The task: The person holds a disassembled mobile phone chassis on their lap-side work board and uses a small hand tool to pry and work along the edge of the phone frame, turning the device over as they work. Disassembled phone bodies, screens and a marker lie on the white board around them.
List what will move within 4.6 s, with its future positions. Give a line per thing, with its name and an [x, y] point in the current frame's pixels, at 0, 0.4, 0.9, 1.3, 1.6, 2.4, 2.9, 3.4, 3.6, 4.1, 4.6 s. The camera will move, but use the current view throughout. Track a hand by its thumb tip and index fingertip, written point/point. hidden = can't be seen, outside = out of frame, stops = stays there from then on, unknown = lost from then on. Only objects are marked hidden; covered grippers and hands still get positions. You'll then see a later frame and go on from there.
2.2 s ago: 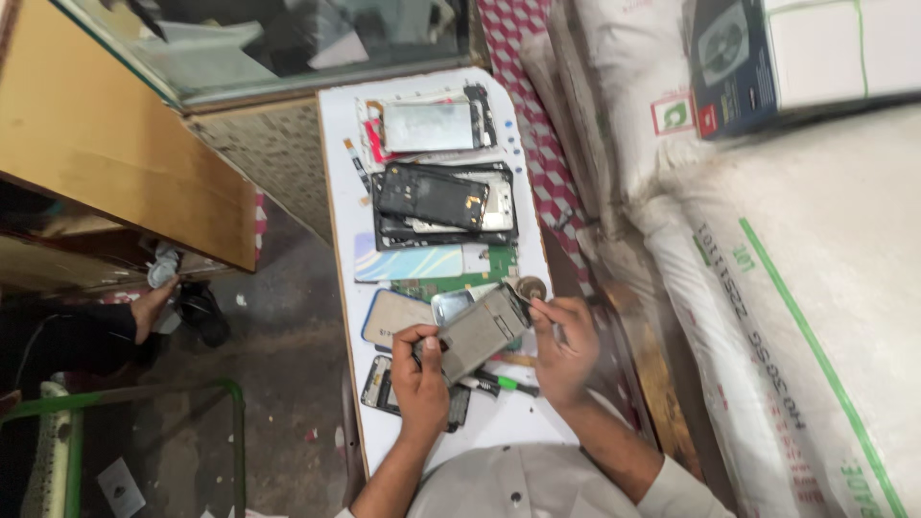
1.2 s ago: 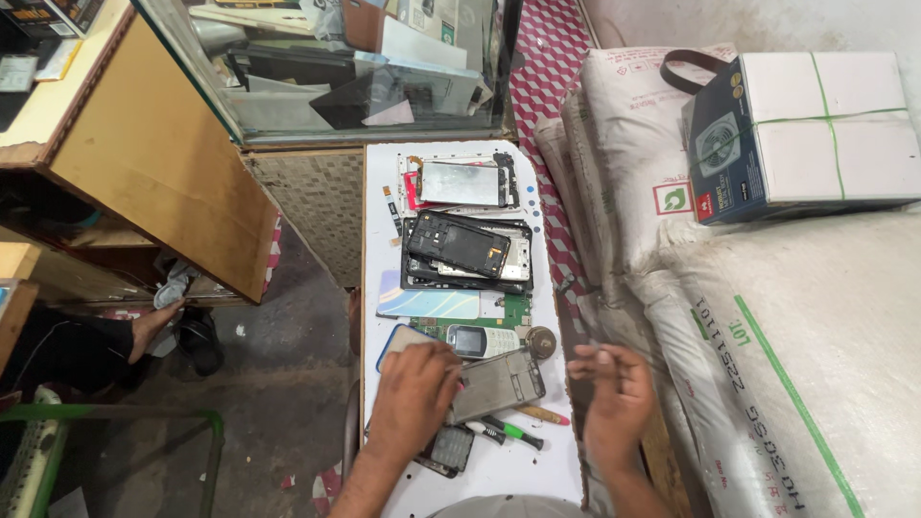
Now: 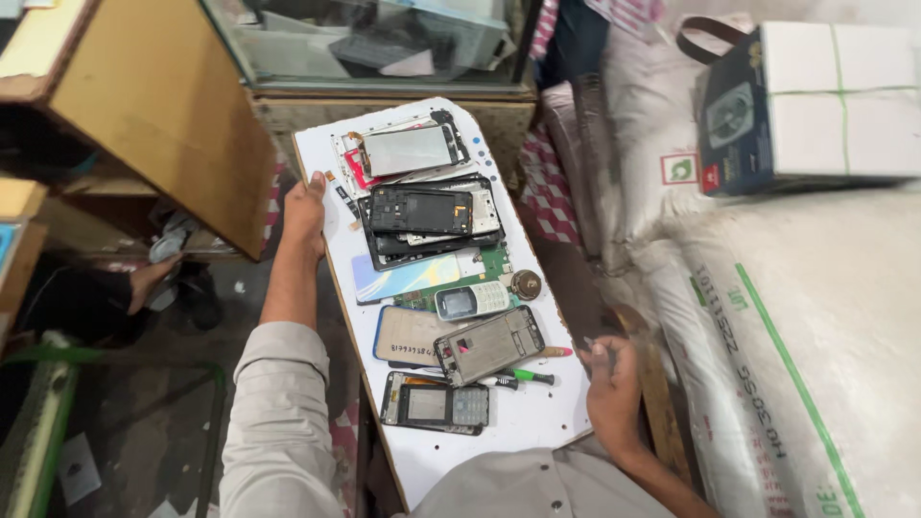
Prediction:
gray phone chassis: [489, 345] [467, 301] [439, 306] [447, 266] [446, 256] [480, 293] [451, 324] [458, 308] [455, 311] [471, 306] [479, 295]
white work board with phone parts: [439, 288] [400, 249] [351, 249] [353, 220] [339, 234] [369, 298] [338, 332] [337, 330] [338, 334] [368, 338] [389, 331]
small metal pry tool: [587, 342] [570, 281] [565, 278] hidden hidden hidden hidden [569, 276] [578, 270] [599, 268] [601, 264]
left hand: [324, 141]/[344, 147] [228, 121]/[256, 126] [159, 145]/[187, 144] [130, 149]/[165, 152] [83, 193]/[119, 179] [143, 345]/[165, 318] [83, 403]/[99, 370] [100, 410]/[101, 377] [105, 425]/[101, 395] [138, 435]/[138, 410] [158, 425]/[157, 401]
right hand: [596, 340]/[594, 336] [585, 279]/[585, 280] [575, 280]/[571, 278] [586, 248]/[575, 249] [606, 209]/[594, 214] [650, 216]/[641, 216] [585, 283]/[583, 283] [578, 268]/[577, 265] [587, 263]/[586, 262] [606, 260]/[607, 256] [610, 258]/[610, 256]

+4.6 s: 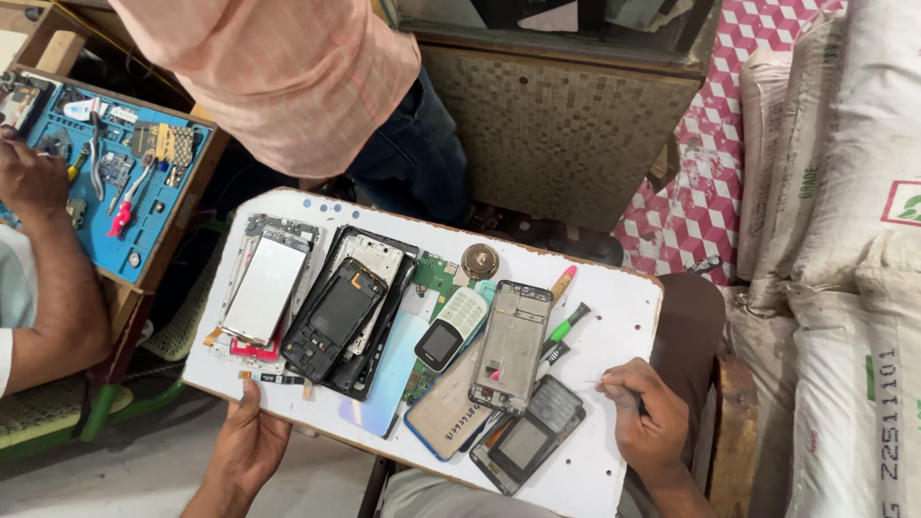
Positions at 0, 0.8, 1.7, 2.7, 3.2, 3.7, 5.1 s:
gray phone chassis: [511, 345] [543, 359] [503, 347] [401, 316] [367, 291] [397, 277] [444, 281]
white work board with phone parts: [424, 353] [444, 336] [470, 261] [409, 230] [381, 207] [411, 196] [442, 190]
small metal pry tool: [596, 384] [622, 435] hidden hidden hidden hidden hidden
left hand: [249, 379]/[258, 358] [278, 328]/[285, 301] [376, 88]/[401, 89] [344, 29]/[368, 45] [328, 12]/[356, 29] [347, 42]/[363, 61] [332, 295]/[348, 264]
right hand: [607, 381]/[608, 379] [631, 427]/[628, 425] [517, 464]/[520, 456] [417, 354]/[417, 373] [454, 341]/[441, 357] [513, 298]/[516, 297] [569, 299]/[579, 295]

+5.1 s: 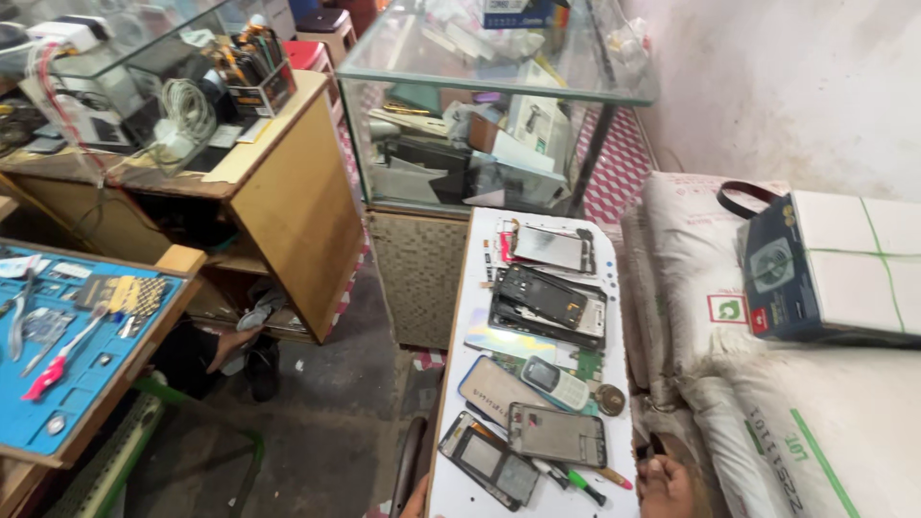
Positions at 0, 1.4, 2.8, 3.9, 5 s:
gray phone chassis: [557, 435] [543, 414] stops
white work board with phone parts: [535, 360] [536, 373] [529, 362] [529, 360] [526, 330]
left hand: [467, 464]/[452, 434] [437, 491]/[424, 471] [437, 472]/[428, 427] [441, 472]/[427, 432] [439, 434]/[424, 397]
right hand: [652, 435]/[652, 432] [645, 480]/[631, 466] [637, 463]/[626, 444] [634, 463]/[626, 446] [622, 425]/[614, 408]

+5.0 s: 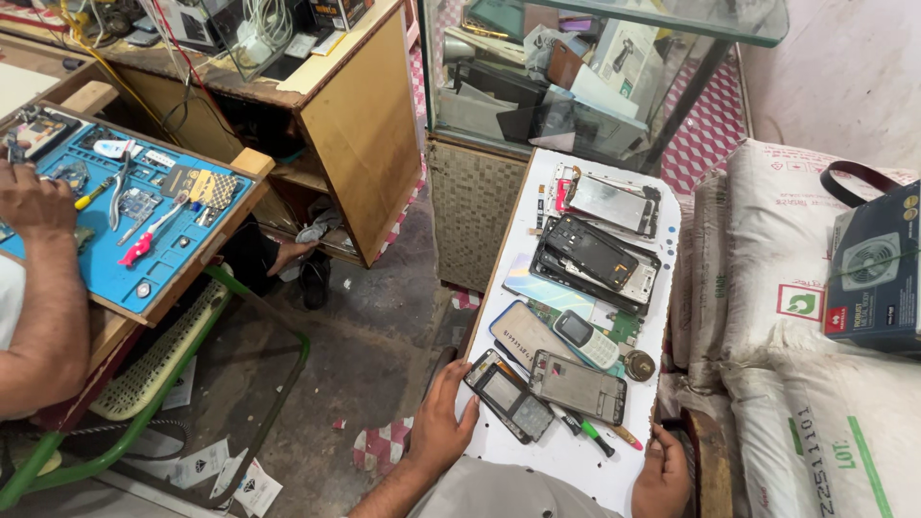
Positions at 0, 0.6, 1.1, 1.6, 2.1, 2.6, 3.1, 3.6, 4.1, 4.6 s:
gray phone chassis: [577, 387] [577, 387] [577, 387] [577, 387] [577, 387] [577, 387] [577, 387] [577, 387] [573, 398] [561, 404]
small metal pry tool: hidden hidden hidden hidden hidden hidden hidden [671, 449] [677, 437] [685, 424]
left hand: [473, 399]/[464, 363] [474, 399]/[466, 362] [475, 397]/[468, 360] [476, 396]/[470, 360] [474, 397]/[467, 362] [475, 398]/[469, 362] [476, 402]/[469, 366] [487, 391]/[468, 349] [554, 409]/[546, 338] [542, 418]/[535, 337]
right hand: [656, 428]/[651, 410] [658, 429]/[654, 412] [659, 427]/[655, 411] [661, 429]/[656, 414] [661, 437]/[654, 419] [661, 441]/[655, 423] [666, 443]/[661, 424] [672, 446]/[666, 429] [686, 436]/[684, 417] [678, 427]/[678, 406]

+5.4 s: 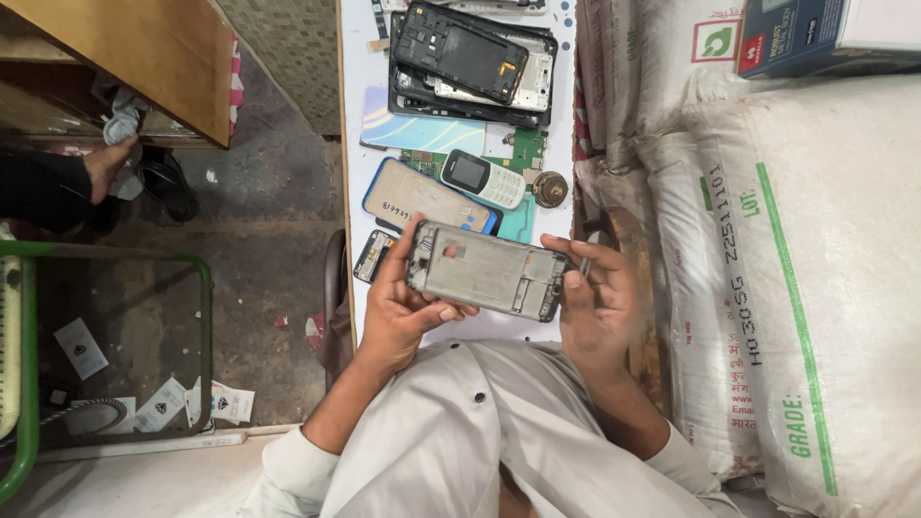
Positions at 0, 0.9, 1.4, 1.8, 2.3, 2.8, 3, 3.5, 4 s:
gray phone chassis: [486, 270] [459, 222] [459, 225] [459, 233] [464, 238] stops
small metal pry tool: [584, 268] [554, 269] [540, 270] [528, 244] [528, 244] [528, 248] [524, 249] stops
left hand: [454, 317]/[426, 230] [469, 227]/[482, 228] [472, 249]/[480, 247] [473, 251]/[475, 237] [480, 262]/[482, 242] [482, 266]/[480, 245] [476, 261]/[474, 244] [471, 254]/[472, 243] [470, 255]/[472, 246]
right hand: [571, 277]/[576, 248] [542, 244]/[549, 222] [523, 251]/[528, 245] [528, 250]/[529, 234] [528, 250]/[529, 235] [526, 252]/[526, 238] [523, 254]/[520, 241] [527, 252]/[525, 240] [524, 256]/[518, 247]

